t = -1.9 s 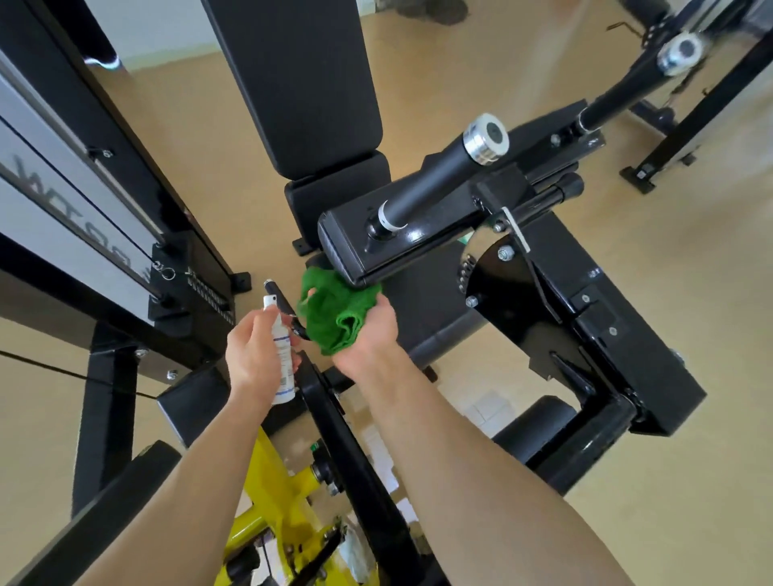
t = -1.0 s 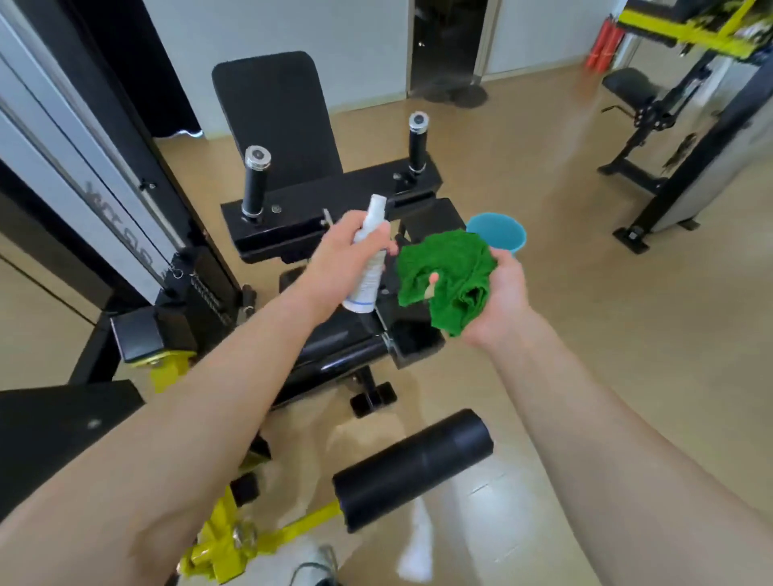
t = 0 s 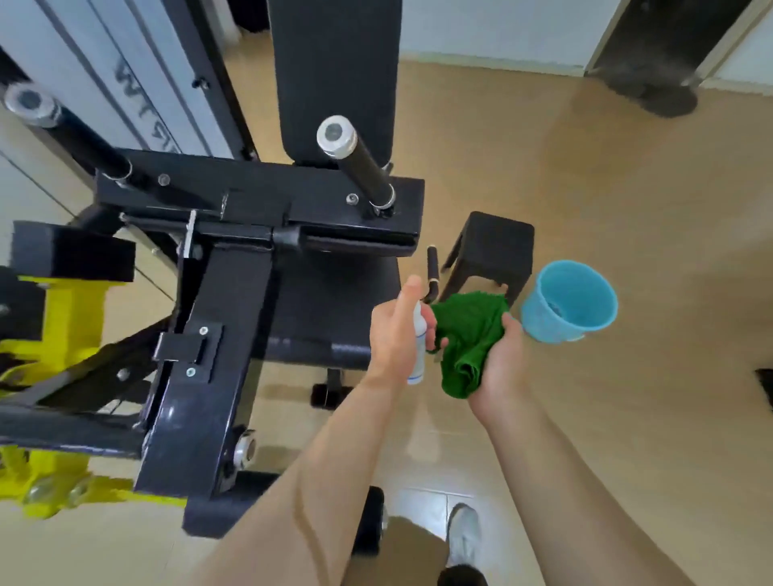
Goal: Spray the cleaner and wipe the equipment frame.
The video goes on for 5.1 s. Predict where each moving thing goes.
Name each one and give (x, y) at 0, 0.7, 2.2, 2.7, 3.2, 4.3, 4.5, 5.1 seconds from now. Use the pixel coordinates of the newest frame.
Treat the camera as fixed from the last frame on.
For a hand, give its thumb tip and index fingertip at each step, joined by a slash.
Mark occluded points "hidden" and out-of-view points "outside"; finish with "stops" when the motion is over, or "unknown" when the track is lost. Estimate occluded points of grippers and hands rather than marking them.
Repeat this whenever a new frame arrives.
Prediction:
white spray bottle: (418, 344) (324, 310) (346, 322) (297, 353) (283, 362) (270, 358) (268, 367) (272, 367)
green cloth: (467, 336) (371, 318) (394, 325) (380, 276) (366, 225) (249, 265) (251, 246) (256, 233)
left hand: (419, 279)/(431, 333) (300, 275)/(325, 297) (350, 303)/(356, 314) (290, 327)/(306, 340) (273, 337)/(292, 349) (250, 329)/(278, 350) (252, 342)/(275, 354) (255, 343)/(277, 352)
right hand: (497, 316)/(459, 310) (388, 297)/(368, 300) (419, 317)/(396, 310) unknown

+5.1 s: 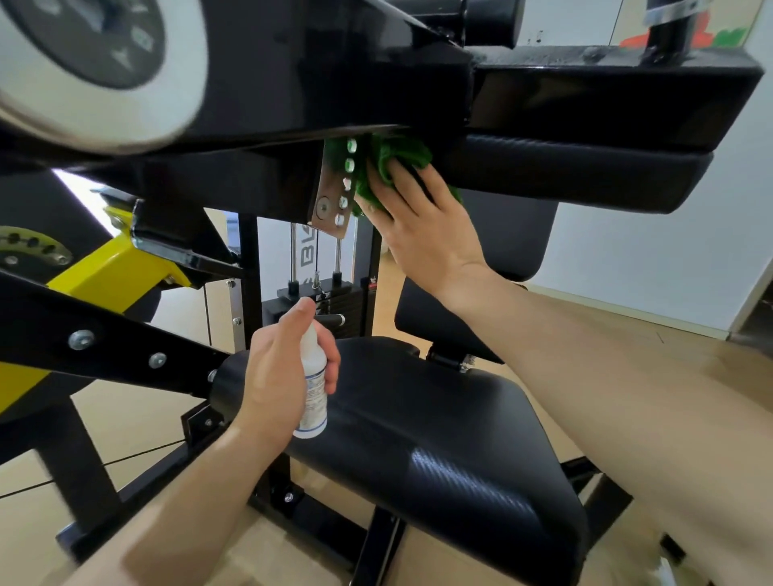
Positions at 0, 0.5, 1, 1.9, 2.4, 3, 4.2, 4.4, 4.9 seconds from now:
white spray bottle: (312, 381) (360, 390) (406, 380) outside outside hidden (683, 127) (623, 135) (612, 129)
green cloth: (396, 163) (587, 188) (563, 163) outside outside (717, 173) (572, 171) (531, 165) (511, 190)
left hand: (311, 302)/(335, 360) (354, 301)/(382, 370) (409, 284)/(428, 355) outside outside outside (652, 109)/(662, 127) (586, 114)/(595, 130) (575, 100)/(593, 135)
right hand: (397, 214)/(366, 175) (581, 224)/(543, 184) (567, 200)/(531, 163) outside outside/(736, 186) (688, 122)/(646, 169) (572, 153)/(556, 176) (527, 148)/(516, 169) (499, 170)/(494, 192)

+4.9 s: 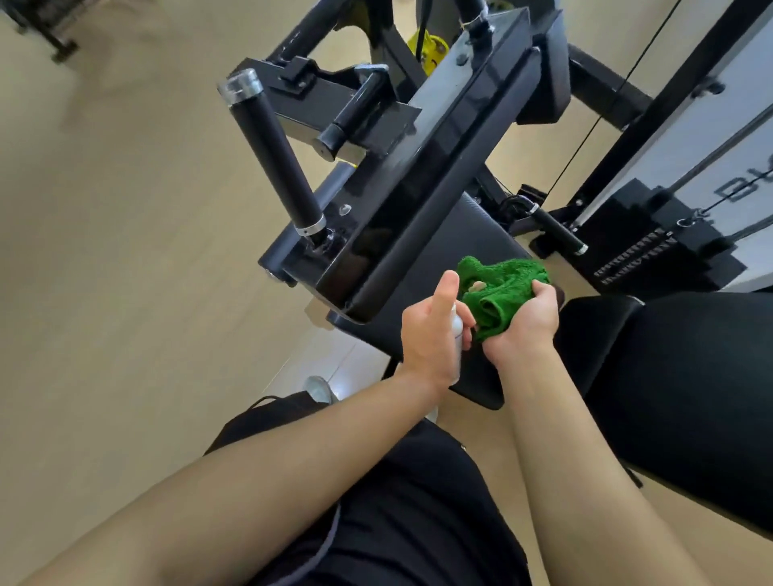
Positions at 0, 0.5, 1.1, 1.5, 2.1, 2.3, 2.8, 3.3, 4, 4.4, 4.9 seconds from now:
white spray bottle: (457, 336) (431, 344) (492, 273) (528, 206) (475, 180) (459, 187) (461, 202) (373, 268) (387, 264) (449, 173) (377, 238)
green cloth: (499, 291) (485, 261) (533, 258) (578, 214) (510, 117) (529, 69) (522, 114) (473, 177) (502, 127) (534, 87) (378, 316)
left hand: (455, 275)/(472, 329) (417, 289)/(442, 333) (469, 209)/(498, 248) (506, 143)/(531, 174) (478, 85)/(496, 156) (463, 97)/(479, 165) (470, 111)/(482, 183) (388, 176)/(396, 252) (398, 178)/(409, 251) (453, 87)/(471, 153) (383, 130)/(401, 215)
right hand: (526, 277)/(499, 276) (503, 246)/(487, 248) (557, 247)/(538, 245) (604, 205)/(579, 201) (465, 146)/(469, 110) (515, 83)/(537, 55) (510, 118)/(527, 112) (460, 182)/(484, 170) (482, 142)/(507, 117) (541, 84)/(496, 90) (386, 297)/(404, 279)

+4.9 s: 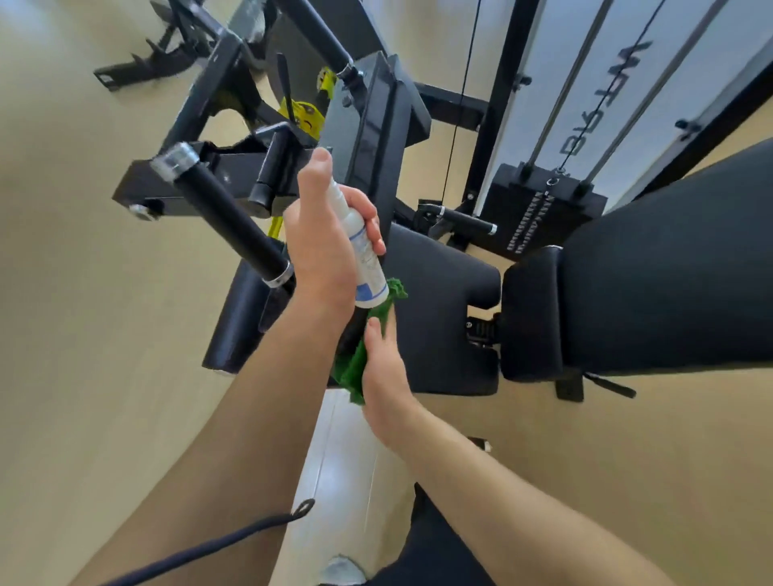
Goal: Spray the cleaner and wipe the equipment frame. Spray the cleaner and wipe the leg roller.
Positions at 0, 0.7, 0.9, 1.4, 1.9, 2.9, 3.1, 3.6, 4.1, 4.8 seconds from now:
white spray bottle: (360, 250) (156, 331) (117, 328) (20, 412) (42, 377) (78, 228) (91, 226) (158, 237) (197, 257) (209, 251)
green cloth: (368, 342) (398, 179) (392, 210) (349, 344) (190, 402) (153, 290) (150, 293) (186, 297) (208, 300) (239, 271)
left hand: (330, 153)/(375, 220) (126, 241)/(191, 310) (73, 240)/(156, 304) (16, 334)/(43, 400) (55, 321)/(63, 368) (104, 208)/(92, 232) (120, 210)/(103, 230) (181, 231)/(164, 242) (215, 253)/(200, 261) (224, 244)/(212, 254)
right hand: (370, 319)/(376, 298) (393, 183)/(400, 168) (387, 218)/(398, 201) (351, 350)/(379, 341) (212, 389)/(191, 380) (159, 294)/(166, 281) (156, 291)/(166, 285) (186, 300)/(197, 298) (209, 300)/(213, 300) (231, 274)/(244, 268)

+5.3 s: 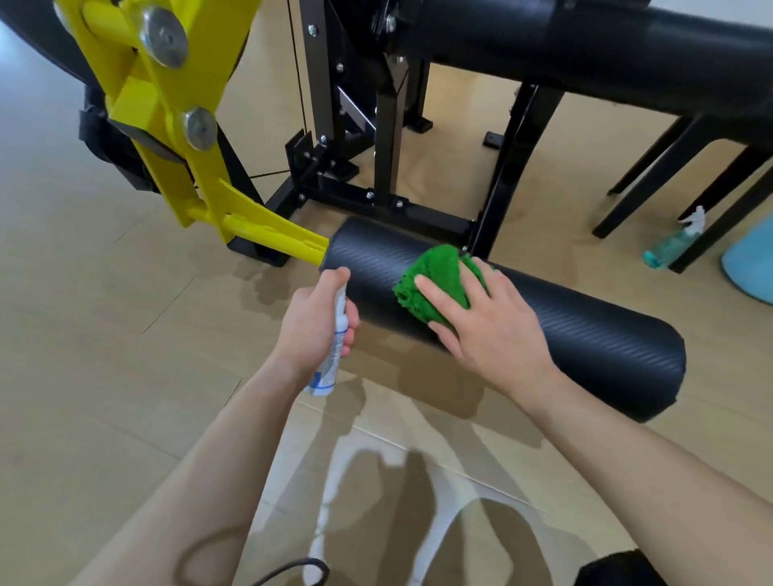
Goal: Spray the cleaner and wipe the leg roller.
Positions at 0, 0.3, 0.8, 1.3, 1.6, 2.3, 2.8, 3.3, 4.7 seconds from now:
white spray bottle: (332, 342) (320, 340) (520, 396) (495, 407) (477, 391) (507, 426) (575, 451) (451, 396) (288, 371)
green cloth: (437, 284) (349, 241) (681, 333) (538, 306) (617, 340) (552, 399) (744, 395) (557, 326) (349, 227)
left hand: (347, 271)/(353, 325) (330, 263)/(342, 317) (550, 324)/(547, 383) (525, 338)/(518, 393) (504, 319)/(495, 378) (542, 356)/(533, 416) (617, 403)/(596, 451) (473, 329)/(468, 387) (294, 305)/(304, 351)
right hand: (434, 322)/(426, 278) (341, 279)/(335, 235) (665, 344)/(676, 306) (506, 333)/(513, 294) (605, 371)/(612, 328) (547, 437)/(548, 388) (707, 406)/(738, 369) (551, 350)/(556, 312) (323, 254)/(327, 216)

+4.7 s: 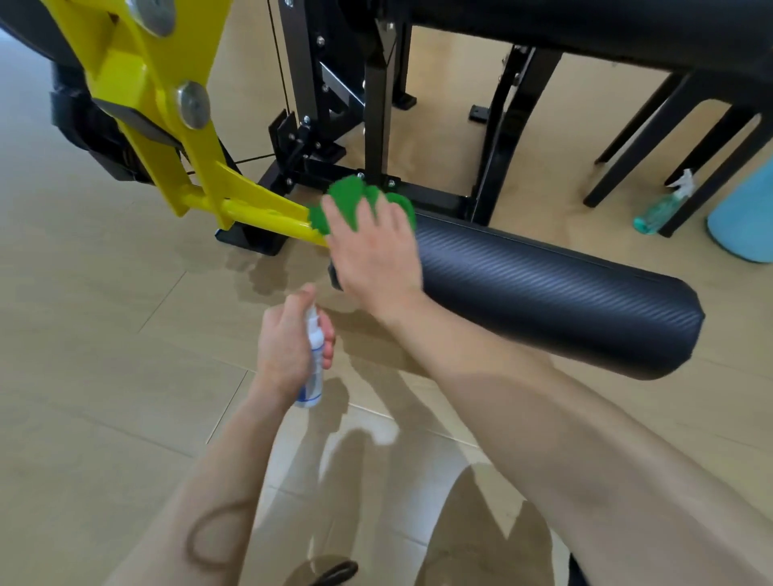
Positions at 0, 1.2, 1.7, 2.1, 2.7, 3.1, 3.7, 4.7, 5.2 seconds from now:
white spray bottle: (313, 358) (451, 343) (593, 371) (645, 383) (546, 350) (477, 358) (472, 324) (340, 335) (426, 329)
green cloth: (360, 205) (612, 319) (615, 364) outside (585, 264) (512, 245) (634, 281) (375, 208) (469, 292)
black padded leg roller: (513, 290) (522, 281) (541, 281) stops
left hand: (313, 289)/(327, 336) (466, 267)/(473, 327) (622, 297)/(623, 361) (665, 317)/(672, 368) (571, 275)/(567, 331) (491, 285)/(493, 340) (481, 255)/(488, 302) (337, 253)/(353, 308) (432, 244)/(442, 300)
right hand: (334, 235)/(335, 195) (649, 354)/(595, 312) (636, 420)/(612, 353) (754, 393)/outside (572, 289)/(570, 254) (476, 257)/(477, 230) (633, 267)/(628, 239) (346, 230)/(342, 204) (476, 322)/(448, 313)

